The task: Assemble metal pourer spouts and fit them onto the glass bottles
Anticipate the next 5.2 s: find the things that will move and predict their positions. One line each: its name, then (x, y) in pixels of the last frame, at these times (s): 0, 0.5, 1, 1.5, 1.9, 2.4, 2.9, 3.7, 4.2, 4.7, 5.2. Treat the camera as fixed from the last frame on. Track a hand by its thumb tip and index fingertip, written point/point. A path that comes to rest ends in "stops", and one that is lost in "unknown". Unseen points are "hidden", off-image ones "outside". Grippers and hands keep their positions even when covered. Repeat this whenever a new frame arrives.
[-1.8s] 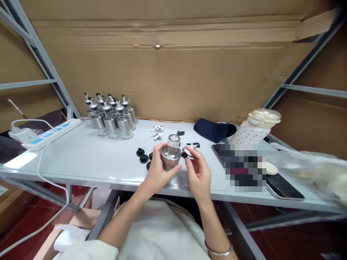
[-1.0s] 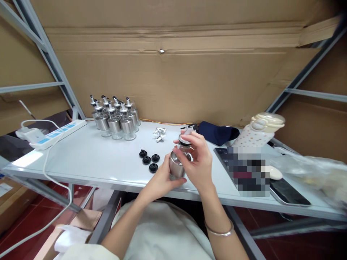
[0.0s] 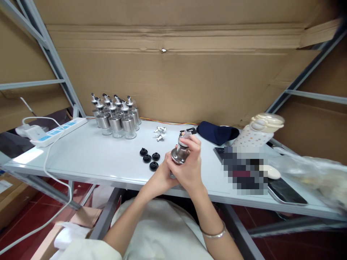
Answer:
glass bottle with steel sleeve: (178, 159) (177, 162) (181, 161) (90, 111) (80, 121) (90, 120) (93, 122) stops
assembled pourer spout with black lever: (185, 139) (185, 142) (185, 144) (77, 89) (67, 103) (85, 104) stops
left hand: (186, 178)/(184, 152) (187, 180)/(181, 150) (185, 179)/(177, 150) (116, 118)/(85, 101) (93, 123)/(74, 115) (95, 123)/(87, 115) (107, 121)/(92, 111) (148, 153)/(152, 147) (160, 136)/(164, 138) (174, 159)/(174, 161) (173, 157)/(169, 158)
right hand: (173, 153)/(180, 141) (179, 145)/(181, 144) (175, 155)/(183, 143) (187, 163)/(193, 153) (177, 163)/(176, 156) (178, 172)/(168, 163) (171, 168)/(165, 165) (171, 167)/(166, 167) (171, 168)/(165, 168) (179, 163)/(175, 161) (175, 170)/(172, 169)

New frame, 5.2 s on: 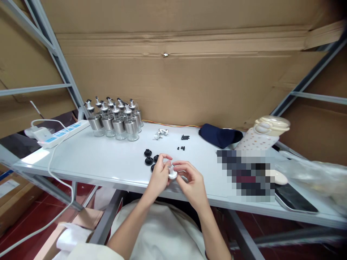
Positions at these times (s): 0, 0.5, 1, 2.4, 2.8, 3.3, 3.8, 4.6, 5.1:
metal pourer spout: (172, 173) (181, 164) (179, 167) (179, 166) (176, 165) (177, 167) (177, 168) stops
tiny black plug: (178, 148) (178, 148) (178, 148) hidden hidden hidden (182, 162) stops
left hand: (174, 159)/(171, 160) (182, 170)/(179, 161) (181, 177)/(186, 169) (180, 174)/(183, 166) (180, 172)/(180, 164) (180, 173)/(177, 170) (179, 173)/(176, 170) (179, 172)/(185, 158) (180, 177)/(183, 161)
right hand: (176, 172)/(173, 172) (184, 168)/(183, 167) (183, 170)/(179, 170) (183, 167)/(177, 168) (182, 162)/(179, 165) (184, 161)/(184, 161) (183, 162)/(183, 161) (183, 163)/(184, 154) (180, 166)/(182, 158)

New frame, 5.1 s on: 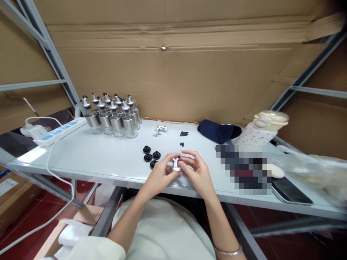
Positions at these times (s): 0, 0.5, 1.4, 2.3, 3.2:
round black stopper: (153, 165) (153, 165) (153, 165) (155, 164) (174, 161)
left hand: (179, 172)/(182, 157) (180, 172)/(176, 157) (179, 170)/(175, 153) (154, 163)/(162, 154) (175, 160)/(172, 159)
right hand: (179, 162)/(181, 154) (174, 171)/(177, 159) (176, 165)/(174, 160) (181, 161)/(180, 157) (183, 161)/(180, 160)

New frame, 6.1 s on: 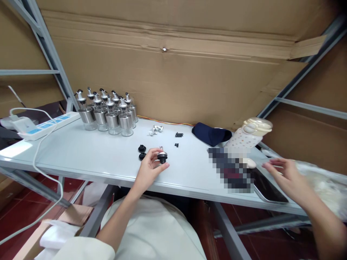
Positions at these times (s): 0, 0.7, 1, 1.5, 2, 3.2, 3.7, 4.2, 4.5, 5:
metal pourer spout: (162, 154) (164, 155) (165, 158) (166, 156) (168, 156) (169, 158) (166, 155) (169, 158) (165, 157) (169, 162)
round black stopper: (162, 158) (164, 159) (165, 161) (166, 160) (168, 160) (169, 161) (166, 158) (169, 161) (167, 162) (173, 161)
white oval case: (249, 162) (249, 162) (249, 162) (249, 162) (249, 162) (256, 167) (260, 166) stops
left hand: (169, 164)/(162, 153) (170, 166)/(164, 153) (171, 167)/(167, 155) (171, 167)/(168, 154) (171, 167)/(169, 154) (173, 166)/(171, 157) (170, 163)/(167, 152) (172, 167)/(169, 156) (171, 169)/(163, 159) (168, 160)/(168, 163)

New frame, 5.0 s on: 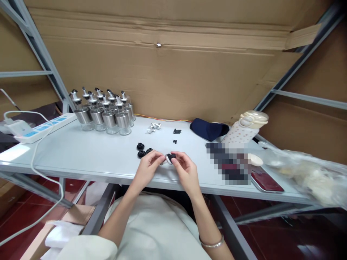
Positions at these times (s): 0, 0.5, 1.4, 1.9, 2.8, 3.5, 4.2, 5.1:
metal pourer spout: (168, 159) (167, 159) (182, 148) (184, 148) (183, 159) (171, 158) (172, 158) (173, 158)
round black stopper: (171, 157) (172, 159) (182, 155) (183, 154) (183, 163) (175, 161) (178, 160) (180, 159)
thin black lever: hidden hidden hidden hidden (165, 156) (168, 149) (171, 152) (172, 153)
left hand: (167, 157)/(167, 159) (166, 159)/(166, 159) (158, 132)/(162, 129) (177, 133)/(176, 130) (164, 147)/(165, 150) (165, 151)/(163, 149) (166, 152)/(166, 150) (168, 153)/(169, 153)
right hand: (172, 157)/(172, 154) (172, 161)/(168, 160) (183, 152)/(186, 148) (184, 153)/(184, 148) (177, 156)/(180, 152) (167, 162)/(168, 152) (169, 162)/(174, 145) (173, 160)/(171, 151)

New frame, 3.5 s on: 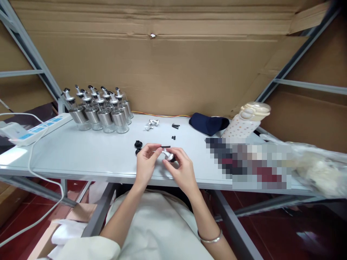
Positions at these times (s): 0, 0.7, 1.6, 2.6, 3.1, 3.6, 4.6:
metal pourer spout: (169, 155) (170, 155) (172, 155) (170, 155) (173, 155) (177, 153) (176, 154)
round black stopper: (173, 158) (176, 157) (178, 156) (177, 156) (178, 157) (182, 155) (182, 156)
thin black lever: (165, 147) (169, 149) (169, 150) (167, 149) (171, 150) stops
left hand: (163, 148)/(161, 147) (164, 150)/(164, 147) (166, 151)/(167, 150) (163, 148)/(163, 148) (167, 150)/(167, 151) (170, 155)/(171, 148) (172, 157)/(169, 151)
right hand: (165, 159)/(165, 149) (167, 160)/(172, 142) (171, 158)/(169, 148) (169, 157)/(169, 145) (171, 155)/(168, 147) (175, 153)/(174, 148) (175, 154)/(173, 148)

